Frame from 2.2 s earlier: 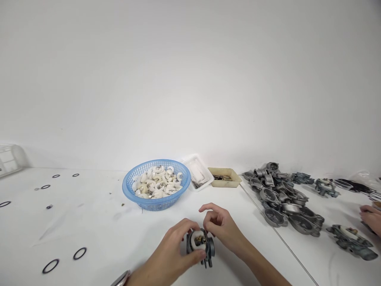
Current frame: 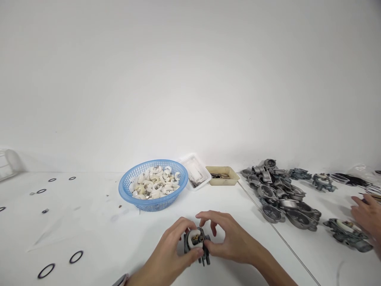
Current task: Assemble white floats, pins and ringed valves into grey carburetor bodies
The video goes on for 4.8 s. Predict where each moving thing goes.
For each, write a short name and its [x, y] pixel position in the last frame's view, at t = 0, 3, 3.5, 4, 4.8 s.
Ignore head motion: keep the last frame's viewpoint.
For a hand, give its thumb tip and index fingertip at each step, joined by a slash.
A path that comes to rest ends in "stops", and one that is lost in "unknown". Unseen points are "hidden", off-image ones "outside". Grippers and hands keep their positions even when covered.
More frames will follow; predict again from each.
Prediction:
grey carburetor body with fitted white float: [197, 244] [375, 218] [376, 223] [378, 229] hidden
small black ringed valve: hidden [233, 231] [233, 231] [233, 231] [195, 227]
right hand: [207, 244]/[195, 217] [366, 197]/[371, 197] unknown

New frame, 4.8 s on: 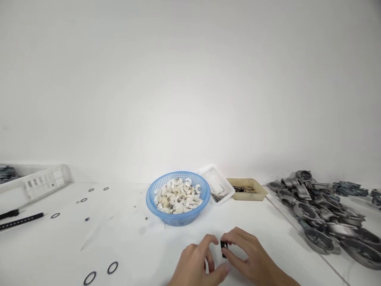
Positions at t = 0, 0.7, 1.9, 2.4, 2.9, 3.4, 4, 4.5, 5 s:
small black ringed valve: [224, 248] [223, 256] [217, 246] [214, 246] [216, 248] [218, 250] [221, 242] [226, 251] [226, 251]
left hand: [224, 270]/[219, 244] [222, 269]/[226, 272] [214, 250]/[216, 251] [213, 248]/[210, 262] [215, 249]/[212, 265] [215, 252]/[213, 266] [225, 244]/[221, 260] [228, 247]/[227, 271] [228, 248]/[228, 273]
right hand: [225, 246]/[221, 246] [225, 259]/[220, 254] [222, 246]/[218, 237] [221, 249]/[217, 240] [223, 248]/[219, 239] [224, 252]/[220, 243] [229, 254]/[221, 242] [233, 254]/[225, 242] [233, 256]/[223, 243]

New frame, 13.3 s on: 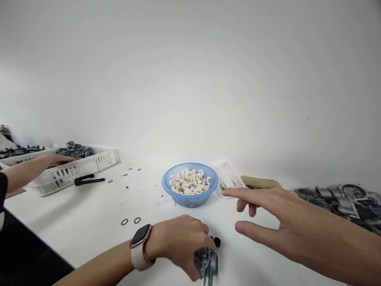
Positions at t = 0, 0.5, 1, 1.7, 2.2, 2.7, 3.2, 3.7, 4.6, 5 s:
grey carburetor body: [207, 263] [200, 244] [204, 245] [208, 248] [196, 253] [196, 254] [196, 254] [196, 254] [201, 251] [204, 254]
white plastic float: hidden hidden hidden [187, 177] [187, 205] [194, 219] [194, 228] [195, 225] [199, 243] [200, 246]
thin metal pin: hidden hidden hidden hidden hidden hidden hidden hidden [231, 200] [214, 225]
left hand: [198, 274]/[208, 254] [205, 261]/[216, 246] unknown
right hand: [241, 221]/[227, 193] [216, 199]/[210, 189] [190, 180]/[188, 178] [181, 179]/[184, 176] [187, 203]/[190, 199] [191, 220]/[197, 225] [222, 189]/[225, 186] [223, 188]/[225, 184] [233, 200]/[229, 199] [215, 222]/[217, 223]

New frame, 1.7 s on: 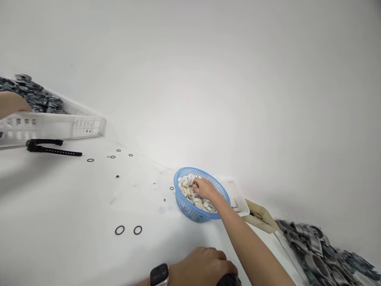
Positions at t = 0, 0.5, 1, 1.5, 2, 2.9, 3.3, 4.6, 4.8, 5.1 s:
grey carburetor body: [229, 281] outside outside outside outside outside outside outside stops
white plastic float: [196, 186] [237, 235] [236, 252] [235, 264] [236, 259] [240, 283] [235, 285] stops
thin metal pin: hidden hidden hidden hidden hidden [252, 228] [249, 259] [246, 272] [248, 275] [248, 280]
left hand: outside/[236, 280] outside/[234, 259] [233, 264]/[235, 253] [240, 277]/[227, 263] [240, 274]/[236, 264] outside/[248, 281] outside/[246, 281] outside/[242, 282] stops
right hand: [190, 186]/[192, 183] [240, 234]/[237, 227] [241, 255]/[245, 263] [230, 208]/[231, 205] [226, 206]/[228, 202] [256, 228]/[250, 226] [252, 256]/[249, 256] [249, 269]/[242, 269] [253, 277]/[246, 272] outside/[245, 274]

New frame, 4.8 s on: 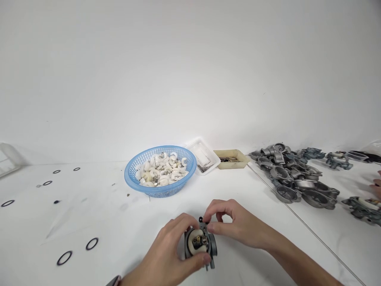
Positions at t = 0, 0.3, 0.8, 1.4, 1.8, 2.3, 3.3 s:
thin metal pin: [205, 228] [205, 232] [205, 236] hidden hidden hidden hidden
left hand: [202, 255]/[200, 237] [203, 253]/[201, 237] [204, 254]/[200, 238] [203, 253]/[200, 239] [201, 254]/[195, 223] [195, 260]/[195, 234] [198, 263]/[197, 238]
right hand: [208, 228]/[203, 226] [209, 237]/[202, 229] [209, 246]/[204, 235] [210, 251]/[205, 239] [218, 277]/[199, 236] [218, 254]/[204, 234] [217, 260]/[197, 235]

